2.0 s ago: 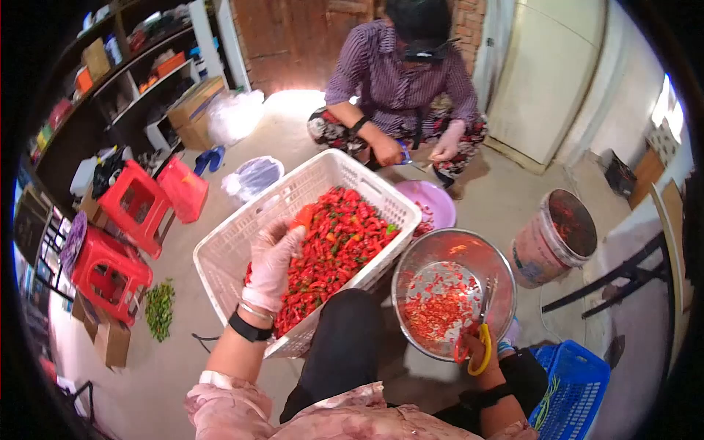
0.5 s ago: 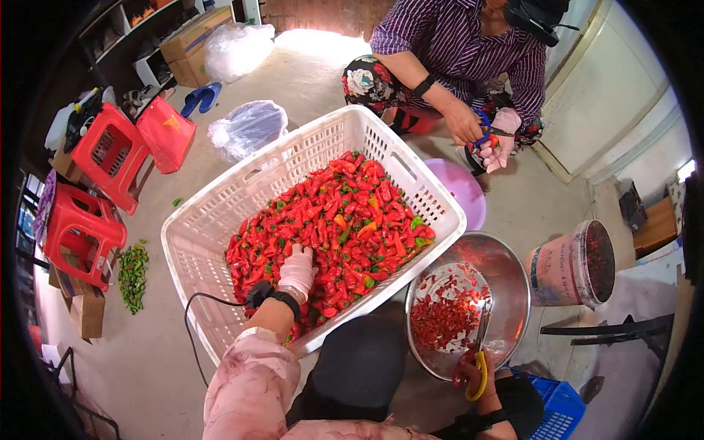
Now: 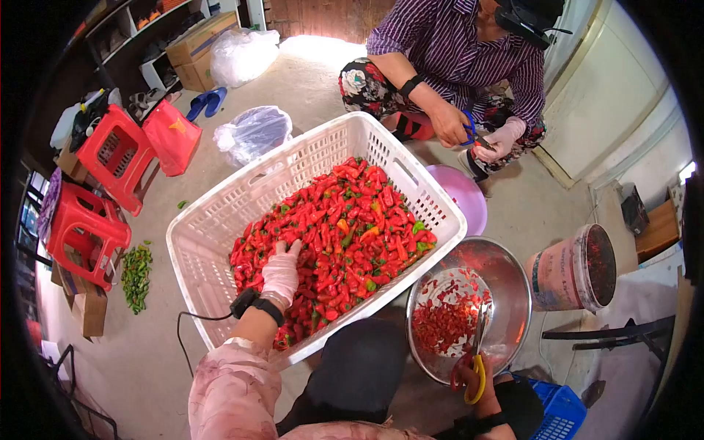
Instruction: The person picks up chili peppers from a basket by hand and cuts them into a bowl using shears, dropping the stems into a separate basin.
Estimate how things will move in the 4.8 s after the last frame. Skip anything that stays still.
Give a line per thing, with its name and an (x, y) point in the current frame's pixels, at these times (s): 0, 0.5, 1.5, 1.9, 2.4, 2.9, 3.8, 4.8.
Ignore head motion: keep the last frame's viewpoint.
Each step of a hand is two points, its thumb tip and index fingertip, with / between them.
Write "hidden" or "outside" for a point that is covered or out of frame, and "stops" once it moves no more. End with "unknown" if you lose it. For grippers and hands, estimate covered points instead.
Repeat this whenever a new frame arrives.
handful of red chili peppers: hidden hidden hidden hidden hidden (283, 269) (287, 250) (359, 295)
left hand: (289, 262)/(295, 244) (314, 250)/(311, 243) (331, 279)/(320, 270) (319, 279)/(322, 274) (353, 289)/(341, 276) (290, 258)/(288, 250) (293, 235)/(292, 229) (368, 280)/(377, 278)

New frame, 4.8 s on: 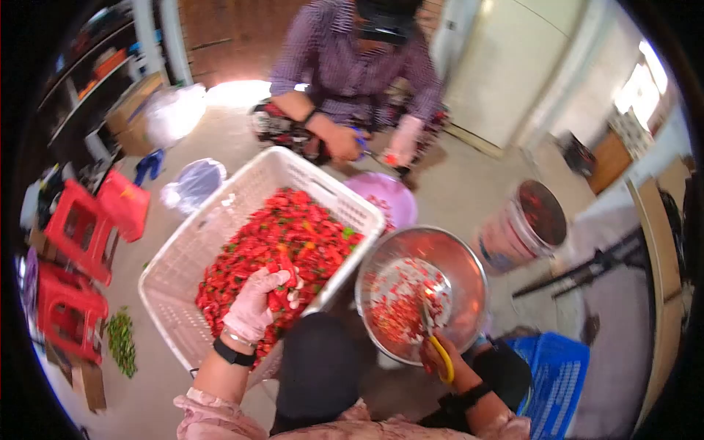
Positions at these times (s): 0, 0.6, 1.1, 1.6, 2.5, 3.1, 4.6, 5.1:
shears with yellow and orange handles: (431, 335) (456, 351) (457, 362) (451, 360) (454, 366) (452, 365) (457, 362) (462, 360)
handful of red chili peppers: (283, 288) (430, 348) (432, 352) (433, 353) (427, 352) (423, 349) (430, 347) (427, 340)
left hand: (285, 274)/(294, 272) (438, 343)/(438, 345) (438, 337)/(441, 343) (441, 345)/(440, 339) (434, 343)/(433, 344) (429, 337)/(430, 339) (440, 338)/(440, 335) (435, 332)/(435, 330)
right hand: (425, 347)/(421, 336) (448, 363)/(449, 344) (452, 373)/(449, 354) (441, 371)/(455, 350) (448, 378)/(454, 358) (444, 378)/(453, 359) (448, 372)/(457, 355) (453, 370)/(453, 357)

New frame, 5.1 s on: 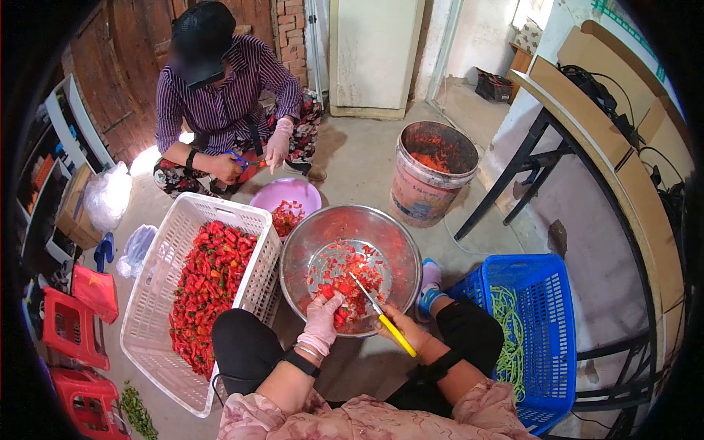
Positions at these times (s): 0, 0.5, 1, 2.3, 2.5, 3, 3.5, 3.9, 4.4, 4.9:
shears with yellow and orange handles: (381, 315) (379, 319) (382, 315) (378, 318) (378, 318) (377, 317) (379, 318) (380, 318) (400, 298) (390, 294)
handful of red chili peppers: (336, 306) (336, 306) (333, 306) (337, 301) (339, 303) (338, 306) (336, 306) (337, 305) (327, 296) (299, 316)
left hand: (340, 296)/(340, 294) (339, 294)/(340, 296) (334, 288)/(339, 293) (341, 289)/(343, 292) (340, 287)/(341, 291) (341, 290)/(344, 295) (336, 288)/(339, 293) (341, 288)/(342, 294) (329, 280)/(331, 283) (297, 297)/(303, 299)
right hand: (374, 327)/(372, 315) (376, 329)/(370, 323) (383, 321)/(373, 317) (372, 330)/(370, 322) (373, 331)/(370, 328) (374, 332)/(368, 322) (372, 332)/(369, 322) (372, 333)/(379, 310) (390, 305)/(390, 299) (380, 301)/(379, 295)

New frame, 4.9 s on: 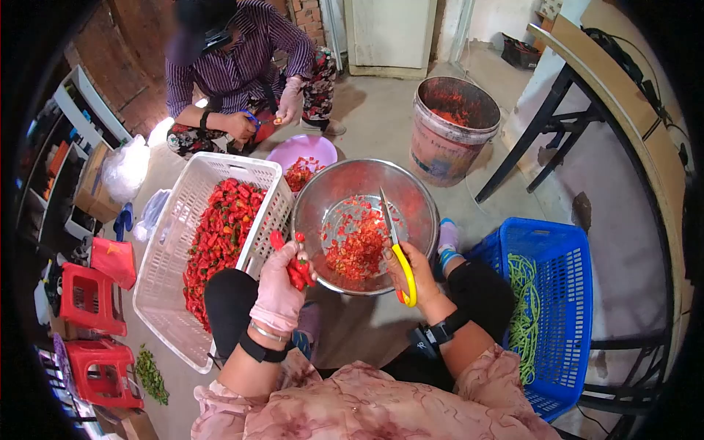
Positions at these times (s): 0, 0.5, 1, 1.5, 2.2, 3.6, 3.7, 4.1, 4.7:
shears with yellow and orange handles: (396, 246) (391, 251) (370, 274) (358, 264) (382, 268) (394, 273) (388, 278) (394, 268) (389, 261)
handful of red chili peppers: (295, 264) (334, 320) (336, 318) (333, 316) (323, 323) (340, 322) (339, 322) (356, 356) (300, 282)
left hand: (293, 243)/(300, 247) (334, 303)/(336, 304) (328, 297)/(332, 303) (319, 299)/(324, 305) (322, 310)/(322, 310) (336, 302)/(341, 308) (333, 303)/(340, 307) (364, 337)/(365, 341) (290, 264)/(293, 266)
right hand: (384, 253)/(384, 247) (397, 252)/(392, 253) (366, 281)/(364, 278) (357, 269)/(352, 270) (376, 274)/(381, 279) (387, 278)/(388, 282) (383, 285)/(385, 286) (391, 274)/(383, 271) (383, 271)/(379, 259)

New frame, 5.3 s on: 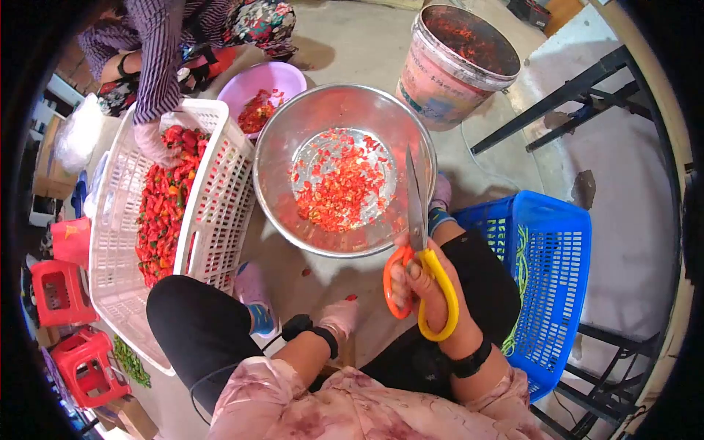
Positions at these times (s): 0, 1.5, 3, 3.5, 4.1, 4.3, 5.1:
shears with yellow and orange handles: (419, 252) (351, 261) (351, 285) (353, 266) (354, 266) (360, 261) (363, 260)
handful of red chili peppers: hidden (329, 306) (304, 288) (312, 269) (317, 266) (318, 266) (316, 255)
left hand: (353, 311)/(353, 307) (345, 302)/(346, 303) (301, 256)/(310, 257) (312, 242)/(314, 237) (316, 236)/(319, 233) (316, 236)/(322, 235) (322, 226)/(328, 229)
right hand: (407, 268)/(401, 243) (344, 274)/(339, 251) (340, 311)/(344, 277) (344, 286)/(358, 257) (344, 286)/(361, 255) (348, 279)/(368, 244) (349, 282)/(366, 249)

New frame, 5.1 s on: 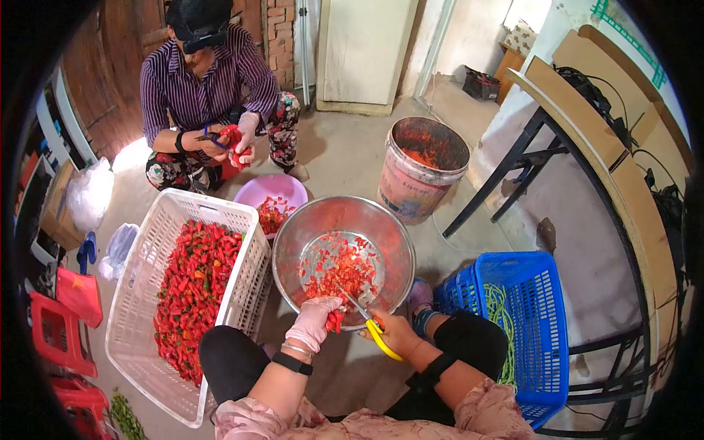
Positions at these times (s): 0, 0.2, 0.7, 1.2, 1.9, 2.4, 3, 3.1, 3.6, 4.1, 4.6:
shears with yellow and orange handles: (368, 319) (368, 316) (366, 318) (371, 318) (372, 319) (370, 326) (364, 334) (367, 331) (368, 329) (373, 313) (371, 321)
handful of red chili peppers: (334, 319) (335, 317) (339, 318) (336, 315) (332, 319) (329, 326) (330, 326) (332, 326) (328, 326) (322, 350) (316, 320)
left hand: (338, 298)/(342, 300) (337, 297)/(340, 301) (339, 297)/(341, 300) (339, 297)/(341, 298) (338, 299)/(341, 298) (336, 305)/(340, 307) (330, 309)/(327, 305) (333, 310)/(338, 311) (335, 307)/(337, 309) (332, 339)/(325, 340) (316, 306)/(327, 301)
right hand: (361, 334)/(369, 313) (360, 330)/(369, 309) (360, 332)/(370, 310) (364, 331)/(367, 315) (366, 334)/(365, 320) (367, 341)/(362, 332) (359, 349)/(360, 338) (362, 346)/(360, 336) (363, 343)/(360, 334) (367, 322)/(370, 325) (364, 333)/(363, 325)

